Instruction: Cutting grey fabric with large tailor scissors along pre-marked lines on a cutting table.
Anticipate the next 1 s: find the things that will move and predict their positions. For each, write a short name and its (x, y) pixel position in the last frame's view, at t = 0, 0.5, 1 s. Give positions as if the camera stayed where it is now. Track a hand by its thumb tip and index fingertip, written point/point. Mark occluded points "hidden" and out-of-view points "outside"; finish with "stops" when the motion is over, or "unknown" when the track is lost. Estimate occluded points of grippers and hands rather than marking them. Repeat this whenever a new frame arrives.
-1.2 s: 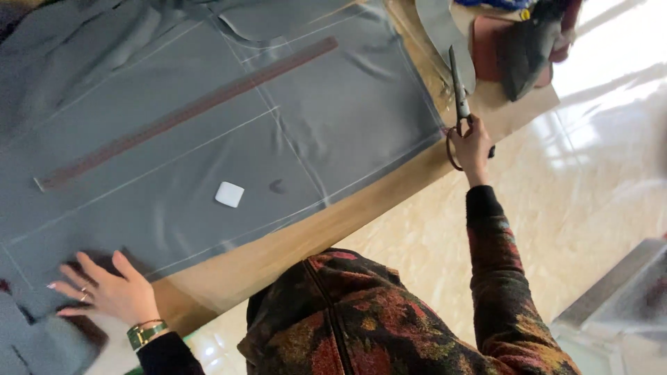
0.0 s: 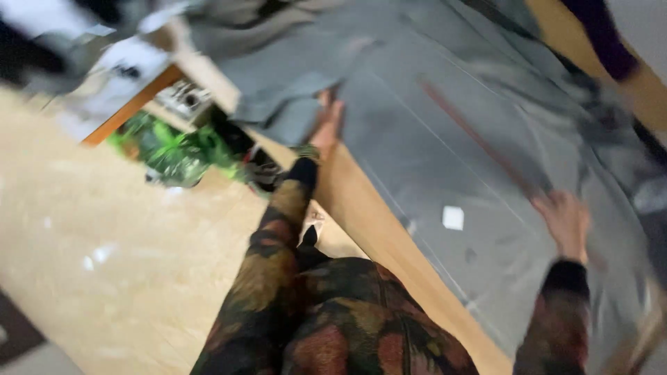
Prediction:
long reddish translucent ruler: (483, 144) (450, 115) (430, 138)
right hand: (531, 198)/(547, 197) (462, 201)/(475, 200) (440, 214)/(463, 209)

